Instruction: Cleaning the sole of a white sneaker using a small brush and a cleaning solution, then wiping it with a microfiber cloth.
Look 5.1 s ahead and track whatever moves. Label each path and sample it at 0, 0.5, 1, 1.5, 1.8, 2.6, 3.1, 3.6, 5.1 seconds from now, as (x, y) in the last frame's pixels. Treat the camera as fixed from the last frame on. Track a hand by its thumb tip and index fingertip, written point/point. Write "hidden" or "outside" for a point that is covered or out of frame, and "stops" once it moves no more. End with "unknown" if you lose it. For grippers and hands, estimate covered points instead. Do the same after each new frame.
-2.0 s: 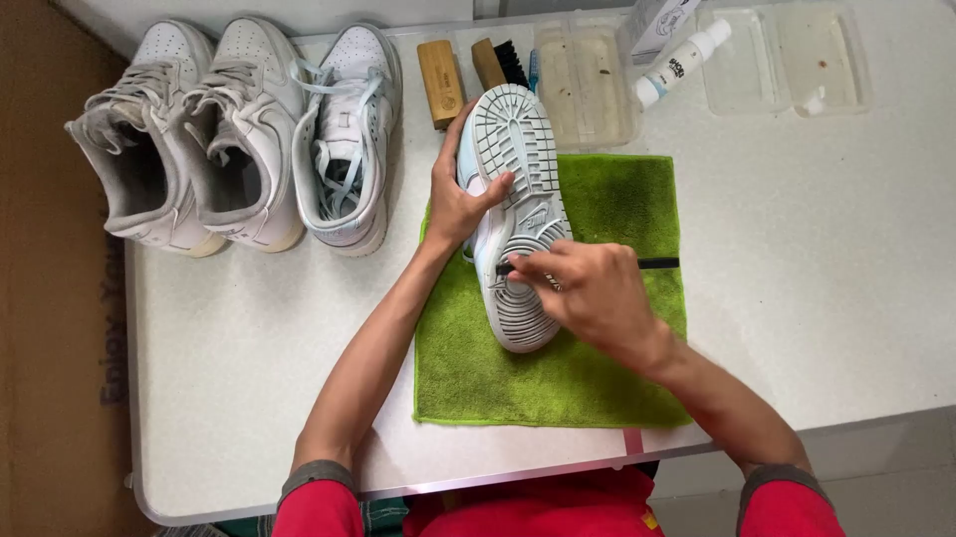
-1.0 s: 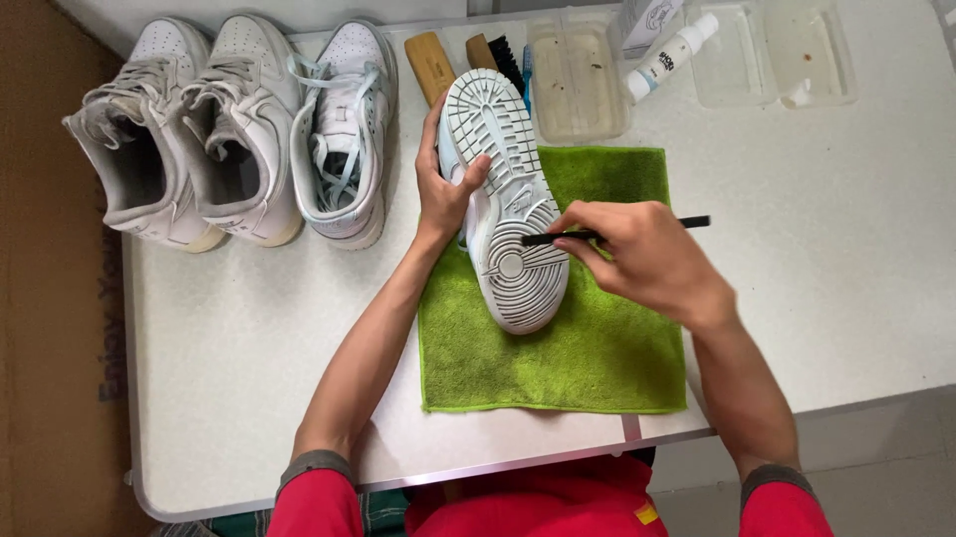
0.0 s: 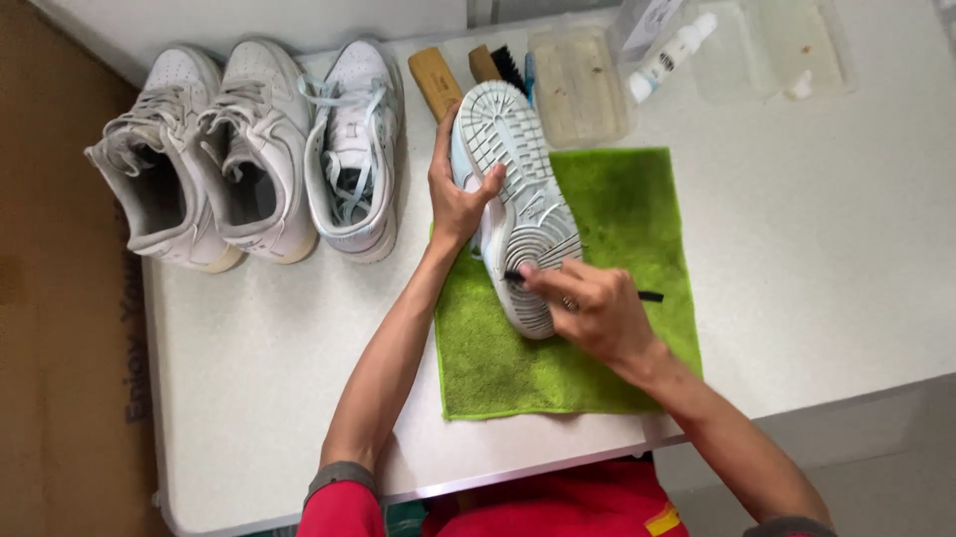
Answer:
thin black detailing brush: (584, 286) (593, 259) (593, 245) (606, 241) (622, 246) (614, 259) (622, 256) (623, 251) (590, 263)
right hand: (537, 288)/(521, 269) (543, 248)/(537, 256) (532, 244)/(540, 257) (544, 256)/(533, 245) (557, 257)/(549, 246) (550, 265)/(543, 251) (557, 266)/(547, 245) (553, 259)/(552, 244) (528, 272)/(523, 260)

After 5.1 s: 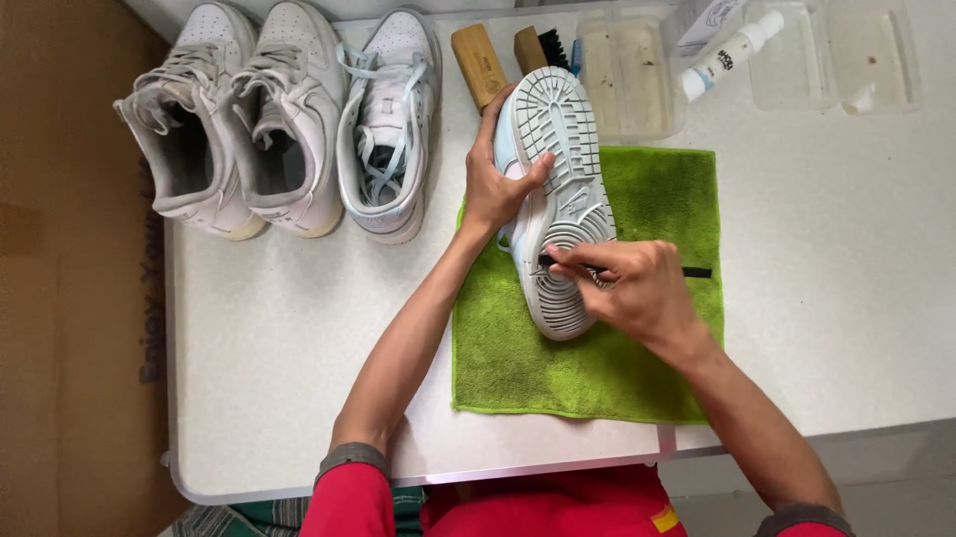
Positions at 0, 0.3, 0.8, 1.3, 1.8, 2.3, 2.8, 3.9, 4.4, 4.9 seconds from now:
thin black detailing brush: (624, 267) (630, 273) (618, 281) (653, 283) (697, 144) (690, 119) (697, 123) (647, 270) (628, 279) (641, 269)
right hand: (557, 270)/(553, 257) (563, 270)/(552, 264) (554, 281)/(546, 268) (583, 267)/(589, 255) (659, 111)/(661, 103) (636, 104)/(638, 88) (643, 106)/(644, 90) (581, 254)/(584, 261) (560, 266)/(572, 283) (575, 255)/(574, 259)

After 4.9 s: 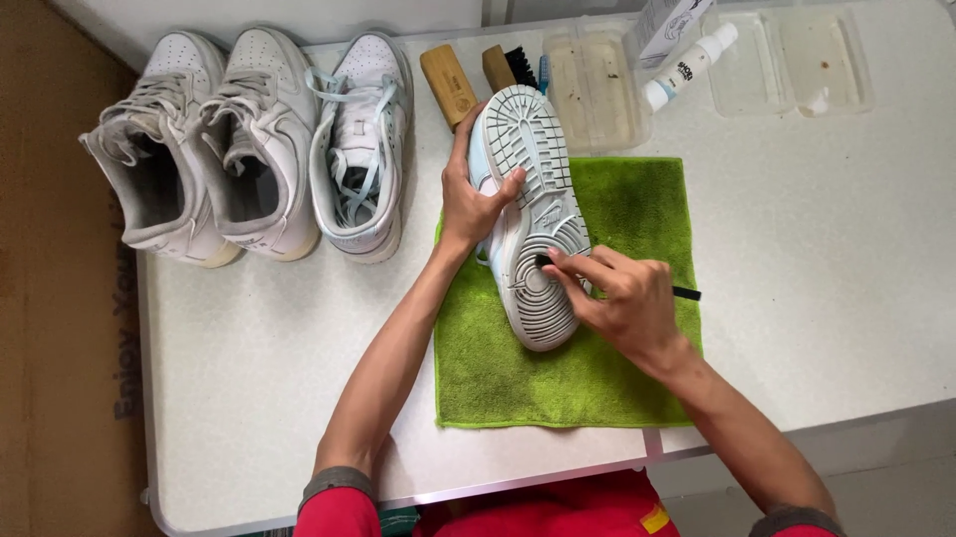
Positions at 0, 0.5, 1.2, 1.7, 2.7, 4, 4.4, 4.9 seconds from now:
thin black detailing brush: (618, 277) (612, 277) (598, 274) (639, 286) (614, 257) (584, 287) (595, 279) (596, 275)
right hand: (554, 267)/(553, 271) (548, 268)/(551, 270) (528, 266)/(530, 268) (566, 272)/(574, 271) (540, 244)/(550, 249) (524, 287)/(517, 286) (528, 287)/(520, 262) (530, 273)/(530, 273)

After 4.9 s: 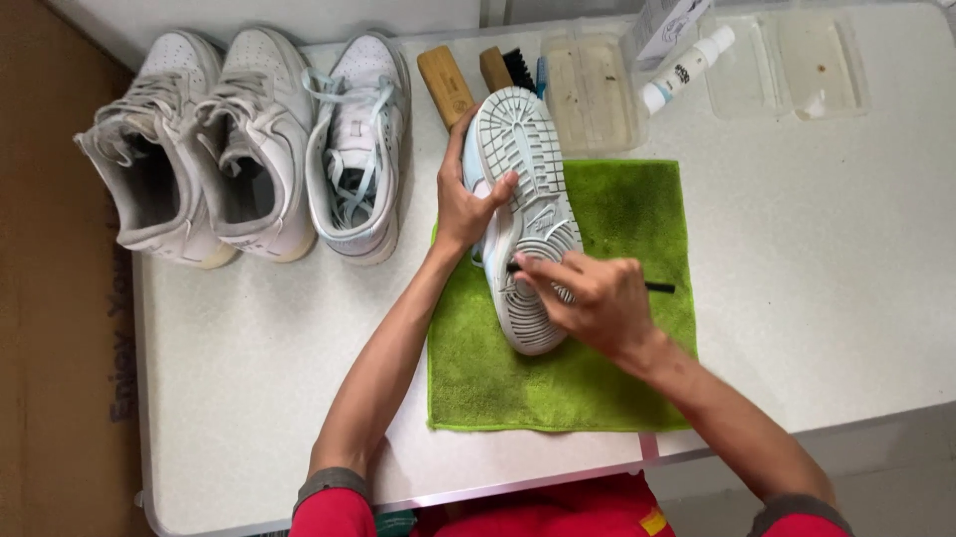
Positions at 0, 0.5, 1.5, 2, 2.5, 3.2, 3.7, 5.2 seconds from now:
thin black detailing brush: (592, 277) (601, 263) (593, 277) (611, 269) (620, 283) (607, 283) (611, 285) (603, 272)
right hand: (526, 275)/(525, 276) (531, 258)/(529, 256) (531, 290)/(519, 274) (537, 275)/(539, 260) (549, 274)/(553, 258) (533, 280)/(534, 261) (538, 277)/(542, 260) (533, 266)/(534, 253)

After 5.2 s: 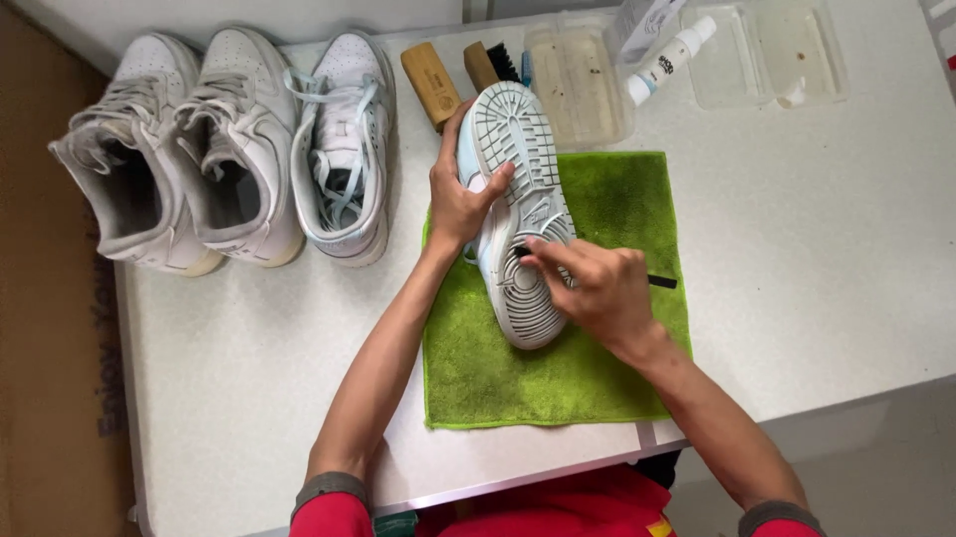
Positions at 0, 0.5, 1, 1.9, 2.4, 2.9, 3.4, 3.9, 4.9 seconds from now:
white sneaker with light blue accents: (517, 213) (520, 215) (519, 215) (518, 217) (517, 215) (516, 216) (522, 211) (520, 209) (509, 192)
thin black detailing brush: (596, 267) (615, 260) (611, 274) (623, 293) (604, 256) (656, 154) (664, 135) stops
green microfiber cloth: (553, 292) (553, 292) (553, 292) (553, 292) (553, 292) (553, 292) (553, 292) (556, 292) (511, 298)
right hand: (526, 263)/(527, 249) (538, 260)/(545, 238) (544, 261)/(552, 244) (571, 274)/(570, 265) (544, 253)/(551, 251) (631, 145)/(619, 112) (643, 129)/(643, 120) (645, 268)/(664, 266) (487, 298)/(506, 224)

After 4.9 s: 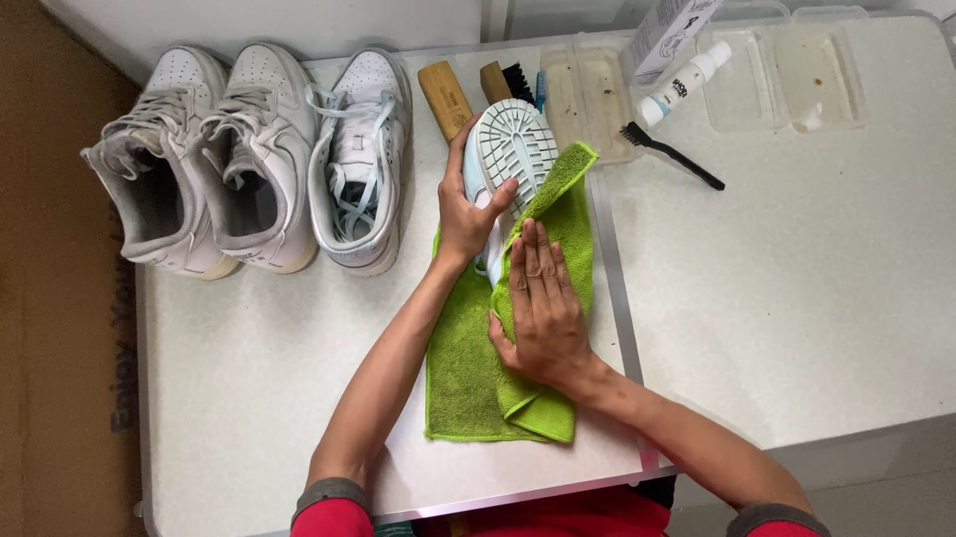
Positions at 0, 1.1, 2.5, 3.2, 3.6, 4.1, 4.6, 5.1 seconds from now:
white sneaker with light blue accents: (517, 209) (526, 228) (525, 234) (530, 213) stops
thin black detailing brush: (674, 154) (674, 154) (674, 154) (666, 149) (642, 125) (642, 135) (669, 226) (642, 263)
green microfiber cloth: (515, 313) (565, 309) (571, 302) stops
left hand: (512, 182)/(473, 114) (514, 184)/(471, 114) (499, 189)/(477, 123) (497, 177)/(448, 102) (489, 176)/(452, 115) (492, 175)/(458, 113) (501, 175)/(456, 114) (521, 190)/(419, 115)
right hand: (492, 312)/(513, 240) (709, 304)/(747, 247) (696, 283)/(682, 284) (665, 154)/(654, 140) (628, 126)/(631, 106) (623, 134)/(629, 114) (645, 228)/(648, 207) (592, 267)/(603, 261)

